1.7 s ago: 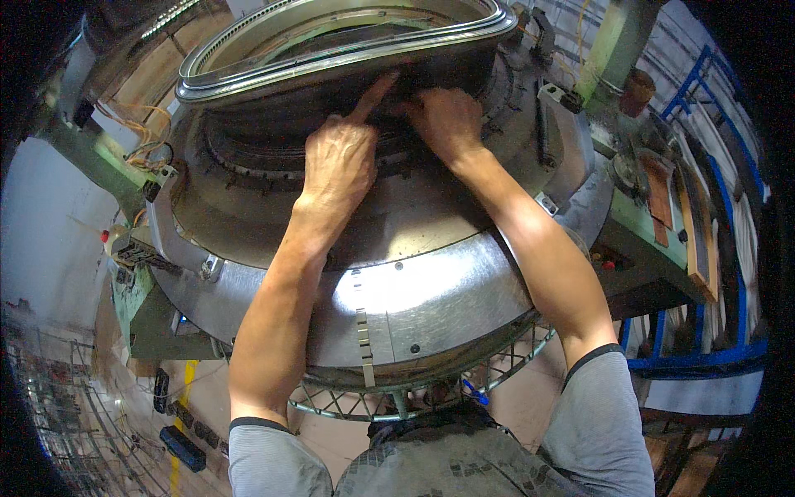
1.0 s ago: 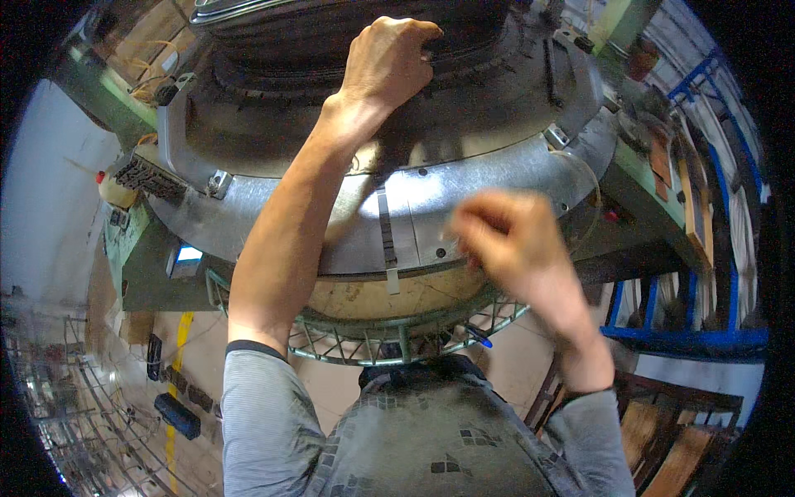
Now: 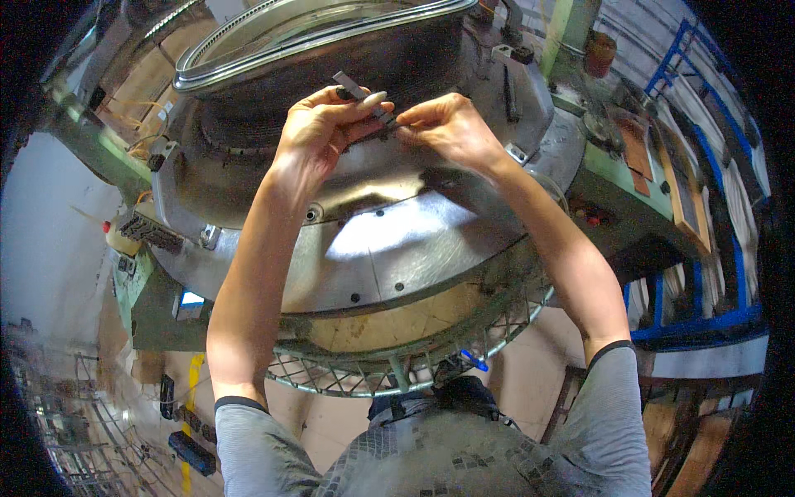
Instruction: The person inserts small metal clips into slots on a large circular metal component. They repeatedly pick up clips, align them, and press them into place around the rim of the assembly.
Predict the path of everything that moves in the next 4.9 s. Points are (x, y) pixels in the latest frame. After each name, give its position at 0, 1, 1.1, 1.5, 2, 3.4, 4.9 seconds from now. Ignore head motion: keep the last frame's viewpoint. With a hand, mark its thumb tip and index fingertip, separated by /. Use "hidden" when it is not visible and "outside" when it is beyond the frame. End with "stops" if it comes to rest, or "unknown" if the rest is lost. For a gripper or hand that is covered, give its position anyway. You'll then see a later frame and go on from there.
thin metal clip strip: (365, 98) (386, 75) stops
left hand: (366, 97)/(367, 94) (351, 103)/(363, 94) (351, 109)/(363, 101) (356, 107)/(369, 102) stops
right hand: (399, 139)/(395, 128) (402, 108)/(401, 113) (401, 107)/(402, 113) (404, 112)/(402, 109) (402, 106)/(404, 113) stops

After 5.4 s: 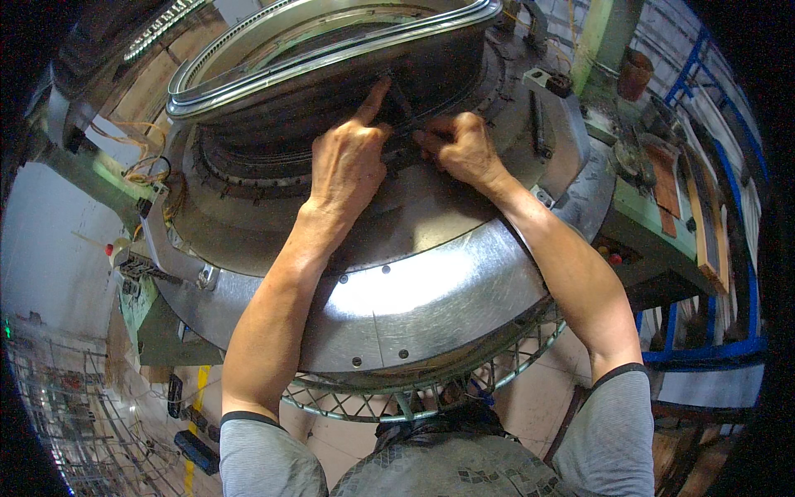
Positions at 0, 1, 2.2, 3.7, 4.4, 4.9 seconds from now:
thin metal clip strip: (401, 98) (402, 101) (397, 112) hidden (364, 107) (390, 112)
left hand: (365, 142)/(380, 137) (368, 141)/(380, 136) (364, 142)/(372, 136) (341, 131)/(358, 104) (373, 112)/(372, 101) (389, 119)/(387, 106)
right hand: (415, 132)/(421, 137) (417, 135)/(418, 133) (415, 143)/(420, 143) (395, 88)/(383, 91) (393, 142)/(388, 135) (412, 154)/(415, 161)

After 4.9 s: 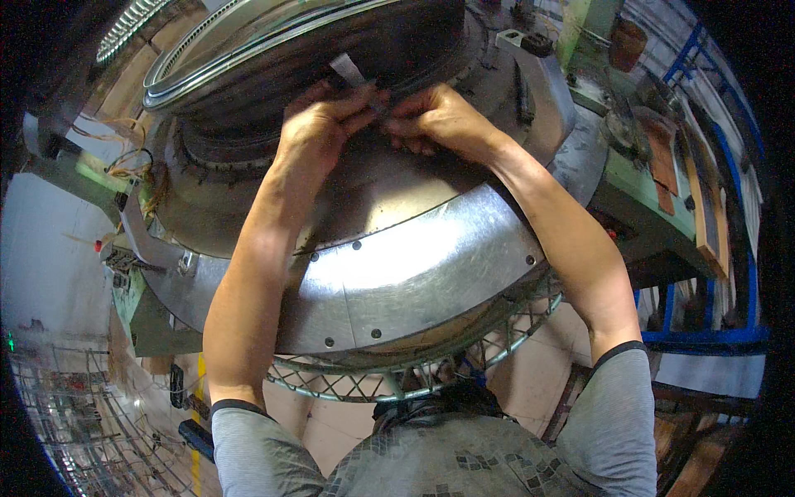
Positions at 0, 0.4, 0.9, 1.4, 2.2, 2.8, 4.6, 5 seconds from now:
thin metal clip strip: (360, 84) (384, 67) (382, 63) (382, 65) stops
left hand: (360, 91)/(359, 78) (349, 87)/(348, 74) (346, 108)/(365, 94) (348, 111)/(367, 99) stops
right hand: (385, 126)/(389, 133) (401, 100)/(402, 103) (401, 100)/(402, 95) stops

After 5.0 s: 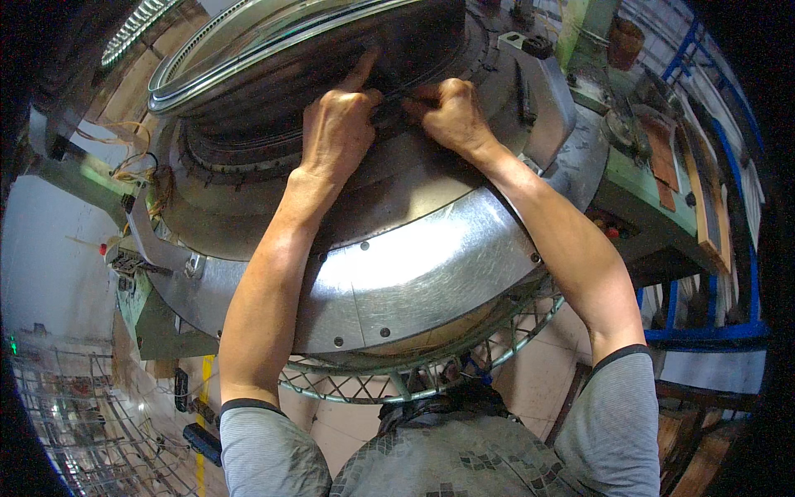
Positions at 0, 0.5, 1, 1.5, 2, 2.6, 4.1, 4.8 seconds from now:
thin metal clip strip: (390, 71) (390, 70) (390, 70) (387, 73) (387, 76) hidden hidden (368, 83)
left hand: (357, 113)/(376, 102) (357, 111)/(379, 100) (358, 112)/(375, 102) (355, 109)/(370, 98) (353, 110)/(368, 104) (353, 116)/(372, 98) (338, 99)/(366, 50) (374, 86)/(372, 77)
right hand: (407, 103)/(408, 96) (414, 106)/(415, 101) (408, 103)/(411, 97) (406, 105)/(411, 103) (405, 106)/(405, 99) (413, 122)/(419, 125) (391, 68)/(370, 60) (394, 130)/(391, 131)

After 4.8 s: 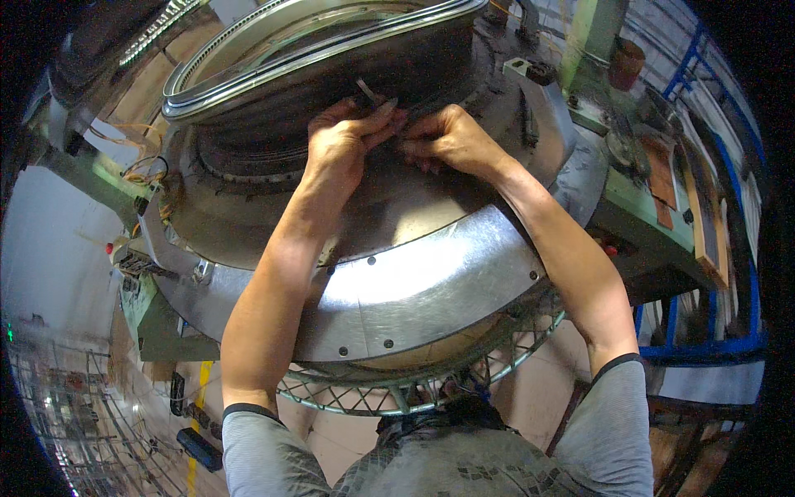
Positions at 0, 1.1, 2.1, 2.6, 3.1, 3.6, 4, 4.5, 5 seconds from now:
thin metal clip strip: (379, 103) (399, 92) (406, 91) (406, 91) (406, 91) (406, 90) (406, 90) hidden hidden
left hand: (385, 107)/(383, 98) (387, 128)/(387, 107) (405, 137)/(403, 108) (403, 140)/(405, 109) stops
right hand: (403, 149)/(399, 150) (427, 132)/(420, 127) (432, 129)/(432, 123) (434, 129)/(437, 125) (434, 128)/(435, 124) (434, 129)/(439, 126) (432, 128)/(438, 125) (432, 141)/(435, 137) (399, 90)/(402, 89)

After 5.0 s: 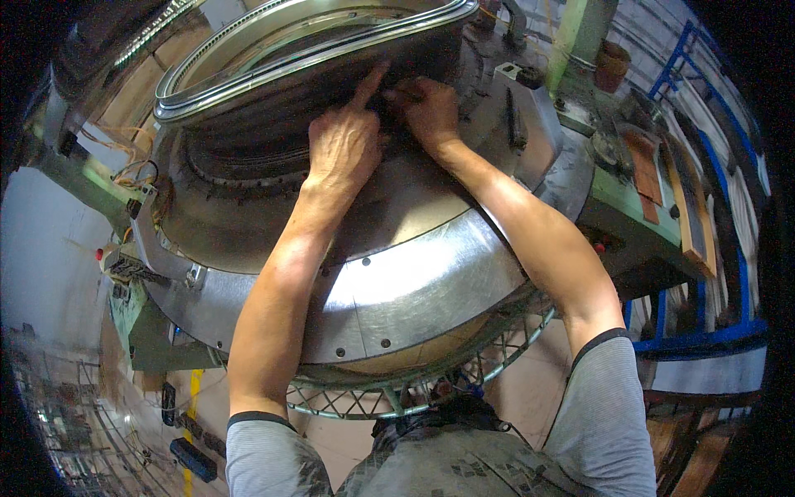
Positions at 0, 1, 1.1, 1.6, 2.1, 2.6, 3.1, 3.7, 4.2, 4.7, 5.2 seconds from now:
small black cylindrical tool: hidden hidden hidden hidden hidden hidden hidden hidden (615, 265) (610, 292) (633, 272)
thin metal clip strip: hidden hidden hidden hidden hidden hidden hidden (692, 192) (670, 177) (668, 177) (688, 180)
left hand: (379, 129)/(382, 83) (360, 127)/(374, 105) (358, 126)/(375, 101) (341, 26)/(338, 7) (373, 4)/outside (369, 20)/outside (322, 156)/(346, 132) (385, 193)/(381, 143) (607, 274)/(622, 246) (610, 293)/(614, 272) (644, 289)/(632, 260)
right hand: (390, 94)/(393, 93) (396, 84)/(386, 82) (397, 80)/(385, 78) (388, 79)/(375, 79) (360, 113)/(360, 120) (407, 69)/(389, 75) (421, 168)/(410, 163) (710, 213)/(709, 209) (691, 195)/(689, 190) (685, 190)/(685, 189) (704, 205)/(704, 207)

